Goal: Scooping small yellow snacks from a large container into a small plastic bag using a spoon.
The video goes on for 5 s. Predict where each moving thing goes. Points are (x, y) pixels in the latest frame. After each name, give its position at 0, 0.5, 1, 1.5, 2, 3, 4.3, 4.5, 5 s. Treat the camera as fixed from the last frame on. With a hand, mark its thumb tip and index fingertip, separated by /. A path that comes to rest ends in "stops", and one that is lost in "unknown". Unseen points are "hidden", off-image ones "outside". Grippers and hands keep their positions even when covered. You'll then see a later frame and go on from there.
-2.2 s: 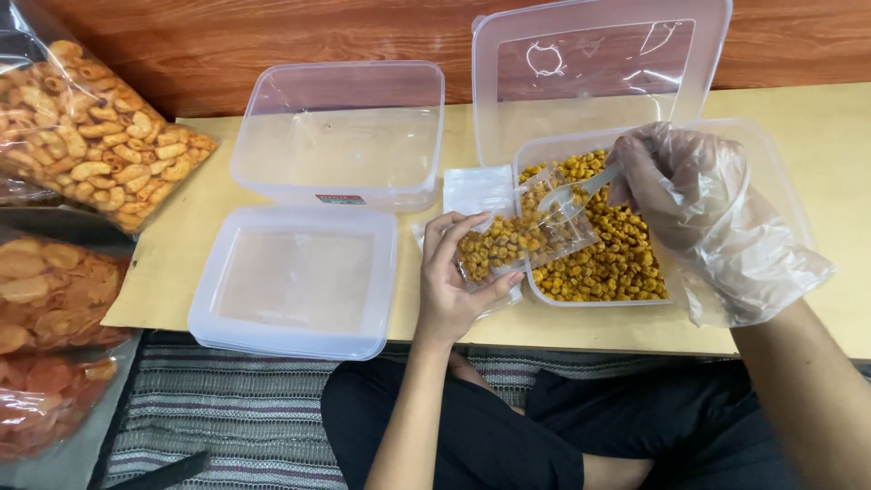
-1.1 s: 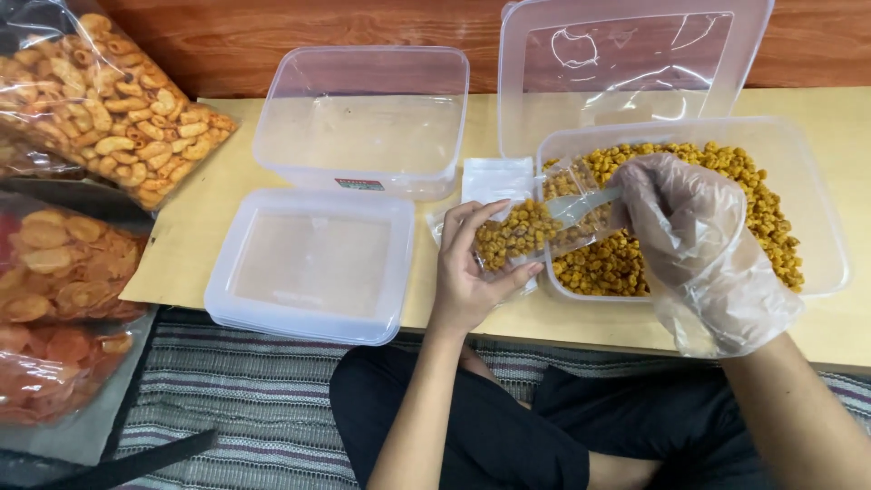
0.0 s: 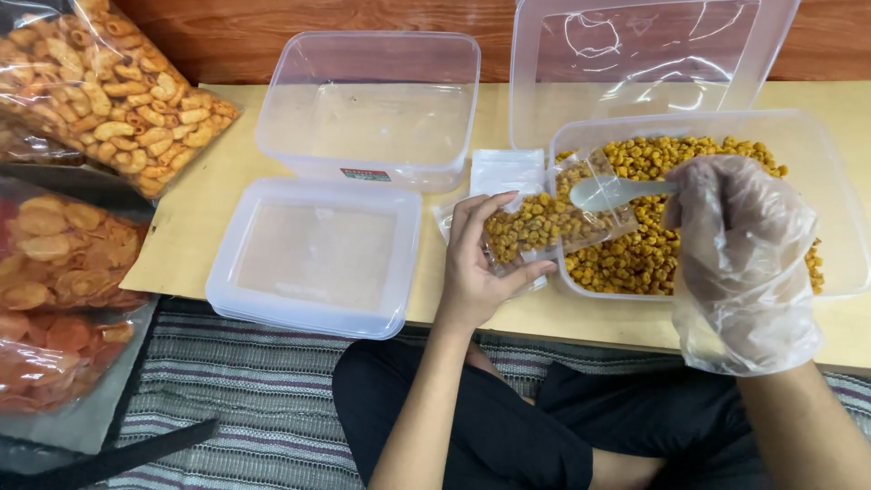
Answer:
white plastic spoon: (626, 191) (718, 170) (641, 196) (632, 203) (701, 174) (682, 159) (630, 162) (630, 162) (627, 176)
right hand: (699, 175)/(671, 186) (806, 147)/(783, 161) (677, 169)/(653, 184) (651, 179)/(638, 194) (763, 141)/(744, 159) (746, 120)/(725, 141) (677, 122)/(657, 141) (692, 130)/(660, 154) (685, 144)/(659, 159)

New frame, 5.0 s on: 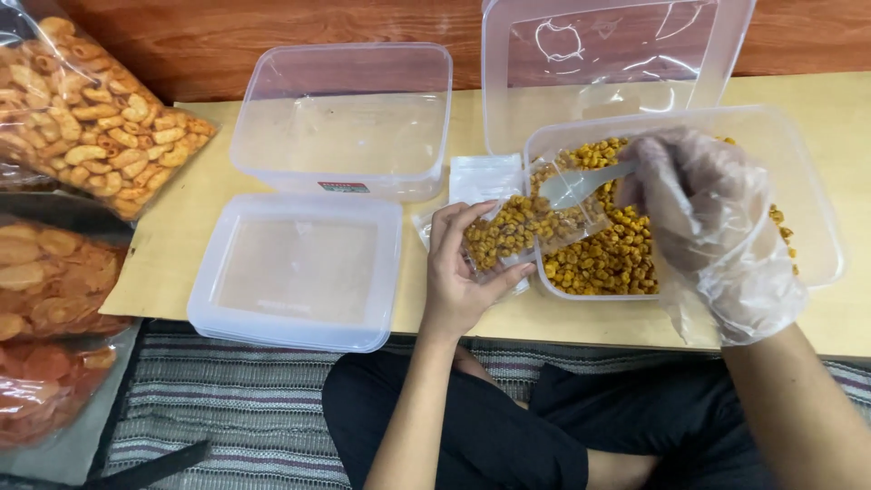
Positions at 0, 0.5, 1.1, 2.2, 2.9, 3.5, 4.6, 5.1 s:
white plastic spoon: (593, 180) (574, 196) (636, 183) (634, 201) (647, 196) (624, 206) (588, 177) (658, 174)
right hand: (645, 147)/(622, 162) (625, 177)/(602, 184) (711, 162)/(684, 175) (680, 168)/(652, 188) (698, 161)/(678, 175) (672, 173)/(646, 187) (627, 149)/(614, 158) (717, 146)/(691, 160)

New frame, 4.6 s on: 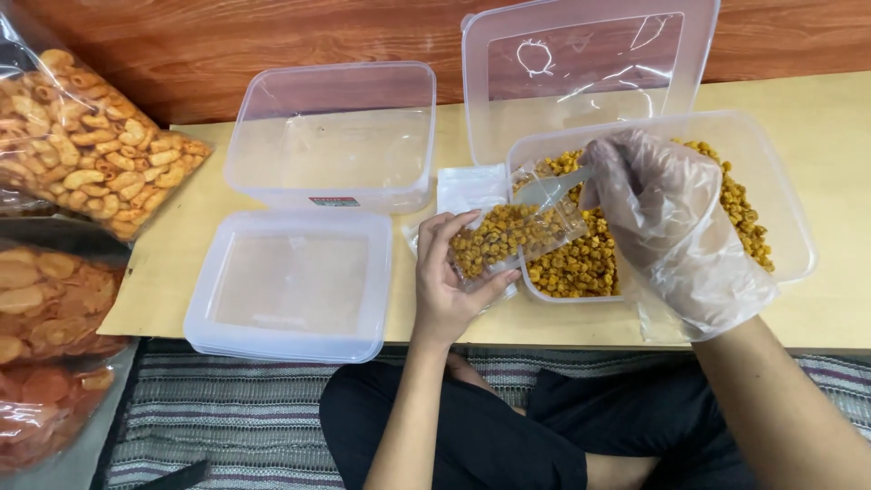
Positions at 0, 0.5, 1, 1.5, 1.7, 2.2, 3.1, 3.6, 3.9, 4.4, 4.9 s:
white plastic spoon: (563, 182) (633, 178) (602, 210) (615, 199) (630, 183) (631, 174) (612, 179) (577, 171) (576, 169) (599, 212) (595, 227)
small clear zip bag of yellow snacks: (514, 229) (515, 227) (514, 222) (514, 220) (515, 221) (515, 222) (515, 228) (514, 225) (512, 222) (507, 213) (559, 145)
left hand: (517, 277)/(477, 215) (515, 275)/(477, 217) (522, 274)/(477, 214) (516, 276)/(476, 214) (516, 279)/(478, 213) (515, 277)/(479, 215) (514, 277)/(479, 216) (514, 273)/(477, 213) (516, 273)/(473, 211) (508, 271)/(463, 215) (530, 191)/(500, 172)
right hand: (598, 155)/(586, 164) (686, 149)/(663, 163) (634, 171)/(618, 192) (660, 161)/(639, 181) (678, 145)/(665, 161) (690, 139)/(673, 154) (661, 145)/(641, 153) (616, 143)/(603, 158) (619, 140)/(604, 155) (620, 179)/(615, 199) (577, 185)/(565, 198)

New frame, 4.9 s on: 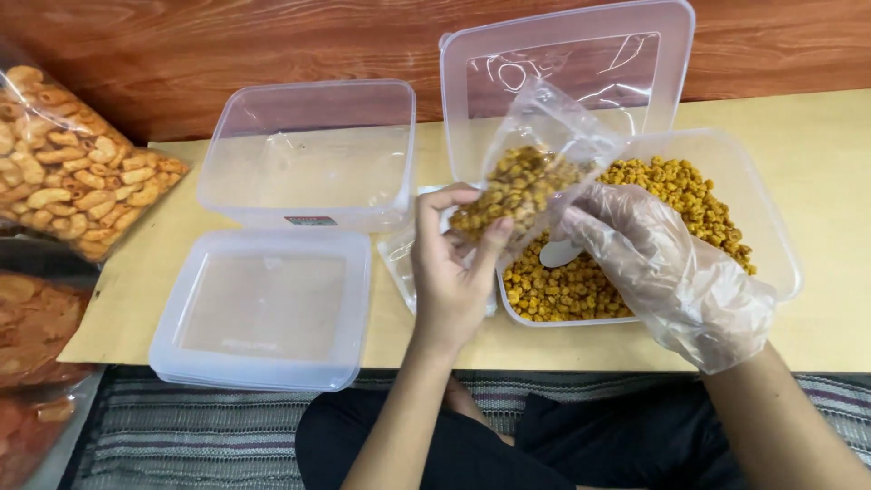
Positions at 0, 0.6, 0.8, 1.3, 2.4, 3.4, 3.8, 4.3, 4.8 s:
small clear zip bag of yellow snacks: (538, 170) (607, 173) (611, 175) (588, 186) (588, 189) (583, 196) (595, 193) (576, 190) (576, 196)
left hand: (509, 216)/(479, 196) (546, 207)/(552, 196) (532, 200)/(542, 205) (549, 203)/(549, 194) (546, 197)/(559, 200) (557, 203)/(553, 200) (583, 224)/(562, 199) (570, 218)/(550, 211) (571, 216)/(563, 193)
right hand: (556, 209)/(545, 222) (638, 188)/(620, 200) (646, 188)/(640, 207) (629, 190)/(624, 223) (568, 200)/(593, 227) (590, 212)/(587, 203) (589, 217)/(577, 185) (591, 218)/(569, 195) (560, 214)/(563, 201)

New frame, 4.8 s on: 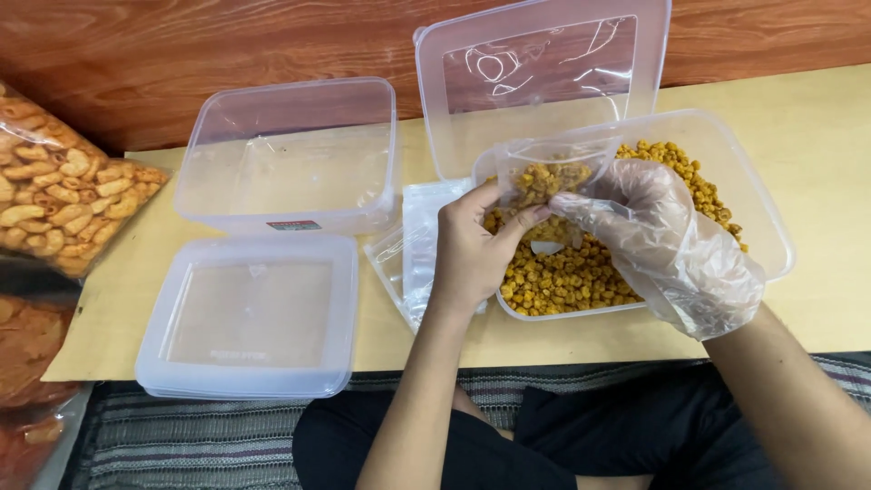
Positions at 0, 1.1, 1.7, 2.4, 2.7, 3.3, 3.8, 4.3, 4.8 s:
small clear zip bag of yellow snacks: (550, 186) (559, 200) (562, 205) (555, 198) (557, 202) (550, 206) (551, 200) (566, 216) (576, 196)
left hand: (546, 207)/(537, 184) (553, 187)/(550, 176) (553, 181)/(554, 181) (540, 167)/(541, 161) (553, 165)/(553, 158) (564, 168)/(522, 190) (553, 177)/(545, 166) (575, 181)/(572, 183) (621, 244)/(529, 137)
right hand: (534, 205)/(536, 192) (590, 183)/(571, 160) (584, 192)/(579, 179) (591, 175)/(559, 177) (579, 188)/(553, 181) (575, 190)/(551, 195) (583, 190)/(567, 188) (588, 197)/(570, 191) (616, 176)/(602, 151)

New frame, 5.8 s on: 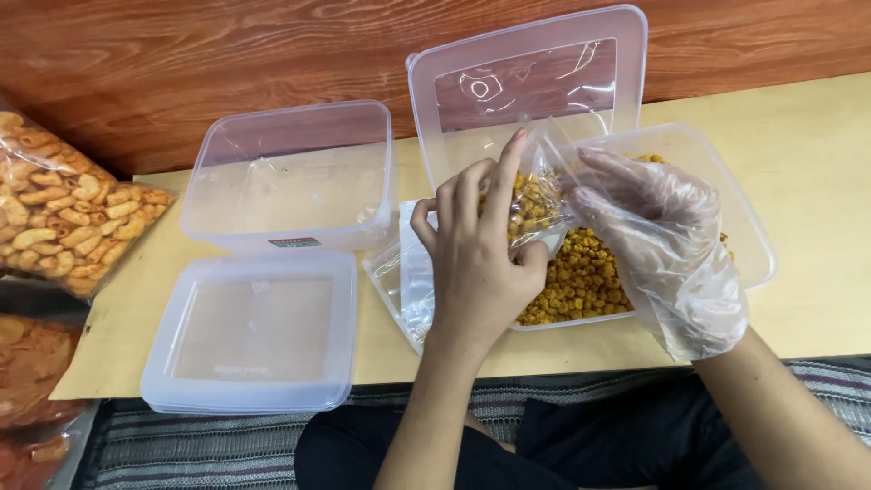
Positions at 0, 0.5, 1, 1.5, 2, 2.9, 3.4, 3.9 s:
small clear zip bag of yellow snacks: (538, 191) (505, 211) (497, 211) (500, 215) (500, 212) (503, 214) (512, 223) (521, 225)
left hand: (519, 243)/(521, 137) (547, 264)/(490, 166) (536, 254)/(487, 174) (539, 255)/(488, 175) (540, 253)/(490, 174) (538, 247)/(495, 174) (553, 263)/(508, 174) (545, 266)/(519, 184)
right hand: (578, 217)/(584, 160) (549, 248)/(540, 196) (545, 238)/(541, 206) (549, 245)/(540, 194) (546, 236)/(543, 186) (558, 246)/(535, 210) (550, 231)/(543, 213) (540, 278)/(516, 268)

